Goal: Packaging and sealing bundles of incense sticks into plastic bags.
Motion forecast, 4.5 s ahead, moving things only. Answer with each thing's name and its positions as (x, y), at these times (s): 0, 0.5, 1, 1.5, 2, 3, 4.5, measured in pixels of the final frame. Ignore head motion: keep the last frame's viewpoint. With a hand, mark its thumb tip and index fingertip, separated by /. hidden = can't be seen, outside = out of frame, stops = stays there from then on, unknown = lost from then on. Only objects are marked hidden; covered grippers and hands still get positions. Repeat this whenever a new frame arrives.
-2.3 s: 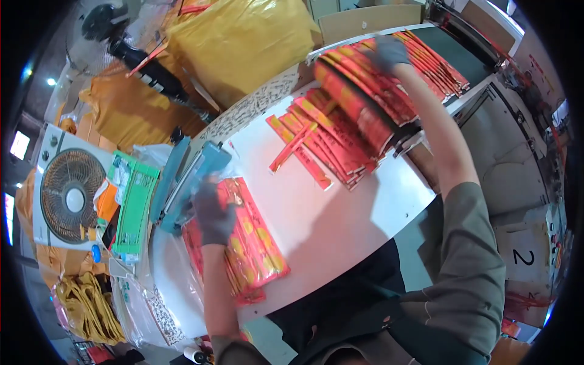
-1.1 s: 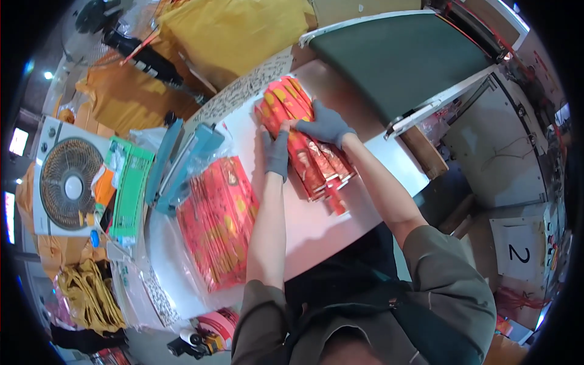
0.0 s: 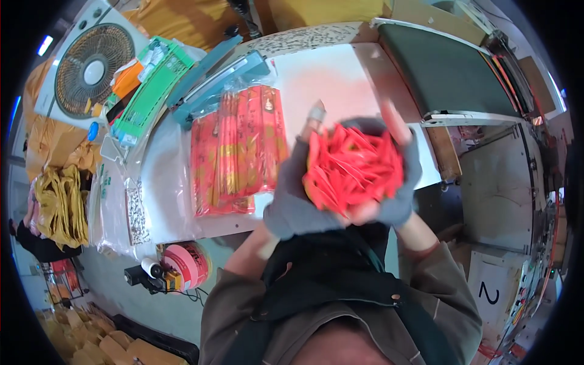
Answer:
bundle of red incense packets: (354, 169) (294, 234) (288, 239) (294, 241) (293, 243) (292, 244) (309, 238)
clear plastic bag: hidden (169, 185) (169, 185) (169, 185) (169, 189) (168, 191) (214, 177)
left hand: (361, 207)/(311, 113) (249, 211)/(242, 189) (161, 207)/(159, 206) (168, 208)/(163, 203) (160, 207)/(158, 205) (165, 209)/(162, 209) (202, 186)/(202, 182)
right hand: (357, 227)/(386, 100) (267, 193)/(258, 193) (260, 194)/(252, 194) (264, 193)/(259, 193) (262, 195)/(258, 195) (262, 195)/(256, 194) (283, 184)/(280, 182)

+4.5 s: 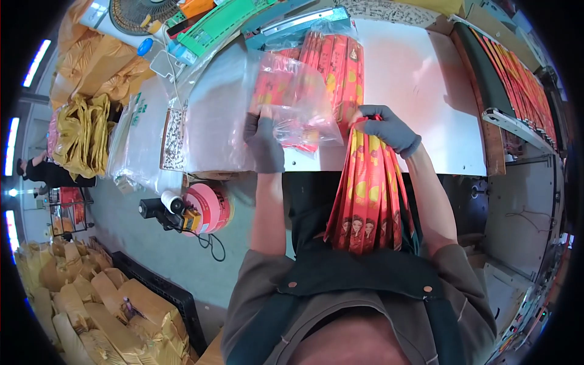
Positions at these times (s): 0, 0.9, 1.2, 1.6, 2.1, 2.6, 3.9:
bundle of red incense packets: (369, 190) (386, 161) (436, 75) (435, 122) (341, 86) (319, 64) (374, 88)
clear plastic bag: (290, 102) (385, 135) (421, 54) (431, 112) (342, 87) (321, 67) (385, 89)
teal heat sealer: (297, 23) (297, 23) (297, 23) (297, 23) (297, 18) (285, 25) (297, 18)
large plastic bag with green print: (139, 132) (139, 132) (139, 132) (139, 132) (139, 132) (139, 132) (152, 137)
left hand: (265, 114)/(268, 110) (352, 156)/(346, 158) outside (420, 78)/(438, 58) (335, 54)/(333, 47) (289, 40)/(289, 39) (168, 133)/(166, 137)
right hand: (356, 129)/(352, 127) (423, 167)/(420, 142) (530, 84)/(526, 79) (435, 105)/(433, 76) outside outside (386, 82)/(389, 84)

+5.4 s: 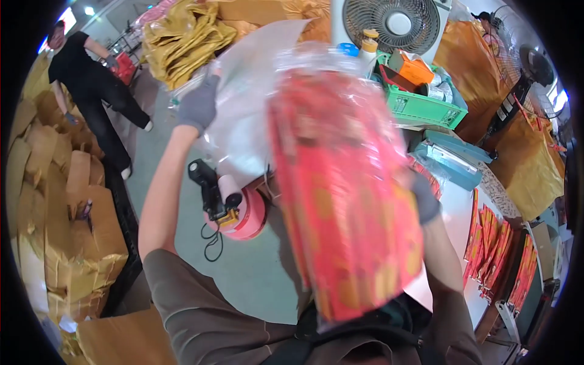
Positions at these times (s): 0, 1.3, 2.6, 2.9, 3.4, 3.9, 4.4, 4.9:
bundle of red incense packets: (347, 196) (199, 285) hidden hidden hidden hidden hidden hidden
clear plastic bag: (345, 187) (199, 285) hidden hidden hidden hidden hidden hidden
large plastic bag with green print: (242, 100) (224, 245) (250, 233) stops
bundle of red incense packets: (495, 251) (495, 251) (477, 239) (435, 298) (480, 270) (438, 309) (408, 302) (405, 301)
left hand: (207, 100)/(213, 70) (265, 236)/(242, 210) (482, 223)/(478, 212) (430, 297)/(434, 281) (463, 305)/(471, 282) (456, 307)/(460, 256) (344, 187)/(352, 176) (315, 173)/(310, 170)
right hand: (384, 189)/(372, 164) (266, 203)/(241, 190) (488, 237)/(495, 241) (437, 310)/(445, 290) (459, 300)/(479, 263) (471, 300)/(474, 269) (424, 262)/(419, 263) (418, 259)/(416, 260)

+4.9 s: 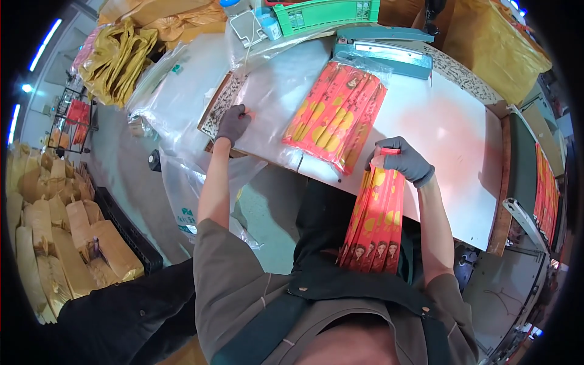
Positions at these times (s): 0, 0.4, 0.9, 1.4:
bundle of red incense packets: (374, 217) (377, 218) (383, 218) (385, 220)
clear plastic bag: (274, 105) (275, 104) (344, 118) (335, 136)
left hand: (249, 115)/(245, 115) (254, 109)/(252, 111) (341, 144)/(339, 142) (339, 175)/(325, 144)
right hand: (372, 163)/(374, 166) (374, 164)/(374, 167) (363, 163)/(356, 153) (351, 163)/(346, 150)

